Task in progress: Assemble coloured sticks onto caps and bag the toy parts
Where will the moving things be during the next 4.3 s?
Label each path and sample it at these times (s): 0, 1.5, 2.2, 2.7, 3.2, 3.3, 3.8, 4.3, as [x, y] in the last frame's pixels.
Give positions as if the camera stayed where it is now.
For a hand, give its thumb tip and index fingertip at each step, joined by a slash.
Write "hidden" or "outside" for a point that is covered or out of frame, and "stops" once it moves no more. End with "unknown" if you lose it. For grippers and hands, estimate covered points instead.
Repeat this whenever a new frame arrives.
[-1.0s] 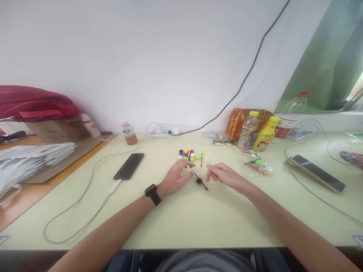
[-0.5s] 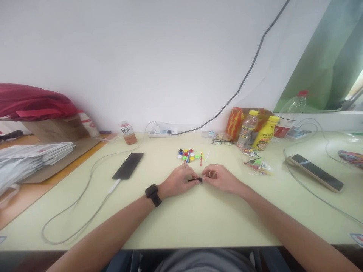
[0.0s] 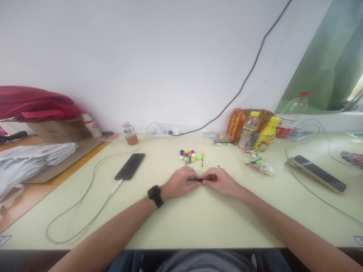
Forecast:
left hand: [201, 183]/[202, 183] [192, 163]/[192, 166] stops
right hand: [203, 183]/[201, 183] [215, 166]/[219, 174] [209, 158]/[206, 159] [205, 155]/[205, 156] [215, 153]/[213, 149] [215, 151]/[212, 146] [207, 148]/[207, 147] [208, 154]/[206, 155]

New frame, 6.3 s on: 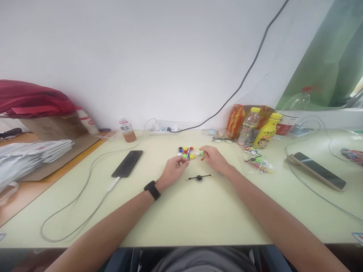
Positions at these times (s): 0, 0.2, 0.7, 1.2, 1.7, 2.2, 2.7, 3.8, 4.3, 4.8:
black cap with black stick: [199, 178] [199, 178] [199, 178] [199, 178] [199, 178] [209, 174] [209, 170] hidden hidden hidden
yellow stick: hidden hidden hidden [209, 153] [198, 174] [201, 168] [205, 163] hidden [203, 160] [202, 164]
yellow cap: [192, 156] [192, 156] [192, 156] [192, 156] [192, 156] [192, 156] [192, 156] [192, 156] [197, 164] [200, 177]
right hand: [206, 153]/[198, 151] [206, 154]/[198, 153] [207, 154]/[200, 154] [213, 151]/[211, 155] [202, 167]/[201, 170] [209, 163]/[208, 165] [206, 174]/[207, 167] [204, 157]/[202, 159] [207, 160]/[209, 163] [206, 161]/[205, 167]

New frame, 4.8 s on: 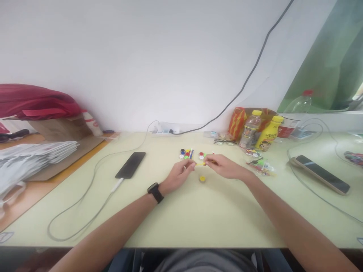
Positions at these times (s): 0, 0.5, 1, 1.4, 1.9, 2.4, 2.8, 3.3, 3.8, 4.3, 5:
yellow stick: [204, 165] [199, 174] [199, 176] [202, 179] stops
left hand: [194, 164]/[197, 168] [199, 175]/[199, 176] [199, 179]/[202, 179] [202, 185]/[204, 184] [199, 174]/[200, 170] [189, 160]/[191, 156] [191, 162]/[193, 159] [191, 163]/[192, 160] [191, 163]/[193, 160] [193, 166]/[195, 163] [194, 168]/[196, 165]
right hand: [208, 163]/[207, 168] [208, 176]/[207, 178] [210, 180]/[205, 182] [210, 181]/[207, 184] [208, 175]/[205, 171] [209, 165]/[215, 176] [204, 175]/[211, 190] [208, 170]/[210, 175] [211, 167]/[212, 172] [210, 169]/[210, 172] [209, 173]/[206, 170]

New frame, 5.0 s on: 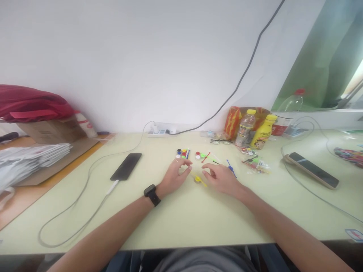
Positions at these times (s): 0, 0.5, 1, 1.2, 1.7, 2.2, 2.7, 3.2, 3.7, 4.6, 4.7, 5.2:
yellow stick: [199, 180] [199, 180] [208, 177] [211, 176] [220, 171] [228, 167] hidden hidden hidden hidden hidden hidden
yellow cap: [197, 179] [197, 179] [207, 177] [210, 176] hidden hidden hidden hidden hidden hidden hidden hidden
green stick: [208, 157] [208, 157] [208, 157] [208, 157] [208, 157] [208, 157] [208, 157] [208, 157] [209, 158] [205, 175] [203, 176] [201, 172]
green cap: [202, 156] [202, 156] [202, 156] [202, 156] [202, 156] [202, 156] [202, 156] [202, 156] [202, 156] [196, 181] [193, 182] [195, 179]
left hand: [190, 168]/[192, 165] [191, 168]/[193, 166] [189, 165]/[192, 163] [189, 166]/[192, 164] [191, 168]/[193, 165] [191, 169]/[194, 167] [191, 170]/[194, 166] [191, 170]/[194, 167] [191, 171]/[194, 168] [192, 168]/[194, 166] [193, 170]/[195, 167] [195, 181]/[198, 168]
right hand: [205, 173]/[203, 170] [213, 164]/[210, 164] [199, 186]/[195, 189] [211, 178]/[207, 180] [211, 175]/[205, 171] [206, 170]/[206, 165] [208, 165]/[210, 162] [209, 164]/[211, 163] [209, 164]/[211, 166] [208, 163]/[219, 174] [207, 165]/[215, 176] [207, 162]/[212, 173]

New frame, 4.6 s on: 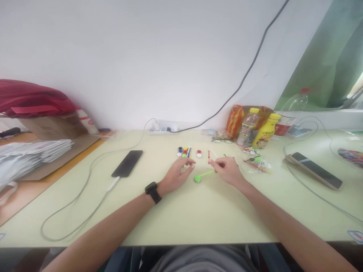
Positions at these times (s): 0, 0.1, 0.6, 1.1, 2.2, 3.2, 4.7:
green stick: [206, 173] [204, 174] [203, 170] [194, 175] [198, 178] stops
left hand: [193, 167]/[196, 164] [194, 168]/[197, 165] [196, 179]/[199, 166] [199, 180]/[201, 174] [194, 171]/[197, 164] [193, 166]/[195, 163] [193, 166]/[195, 163]
right hand: [210, 161]/[221, 173] [208, 163]/[216, 174] [209, 161]/[214, 172] [203, 168]/[204, 178] [205, 167]/[217, 184] [216, 166]/[210, 162] [213, 162]/[210, 159]

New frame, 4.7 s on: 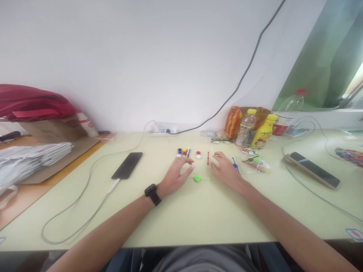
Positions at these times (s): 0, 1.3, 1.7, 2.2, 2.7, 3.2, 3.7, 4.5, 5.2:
green stick: [198, 178] [198, 178] [198, 178] [198, 178] [213, 175] hidden hidden hidden hidden
green cap: [197, 178] [197, 178] [197, 178] [197, 178] [213, 175] hidden hidden hidden hidden
white stick: [215, 156] [215, 156] [215, 156] [215, 156] hidden hidden hidden [206, 158] [203, 172]
white cap: [199, 156] [199, 156] [199, 156] [199, 156] [199, 156] [199, 156] [199, 156] [199, 156] [198, 176]
left hand: [192, 167]/[194, 164] [188, 162]/[186, 164] [181, 158]/[178, 166] [181, 159]/[178, 167] [183, 161]/[179, 169] [190, 166]/[182, 176] [191, 165]/[194, 160] [191, 168]/[195, 161] [198, 177]/[199, 165]
right hand: [212, 163]/[210, 160] [208, 163]/[206, 162] [207, 168]/[203, 169] [205, 171]/[201, 173] [212, 176]/[209, 180] [211, 171]/[208, 173] [205, 168]/[202, 168] [212, 163]/[205, 161] [213, 170]/[209, 171]

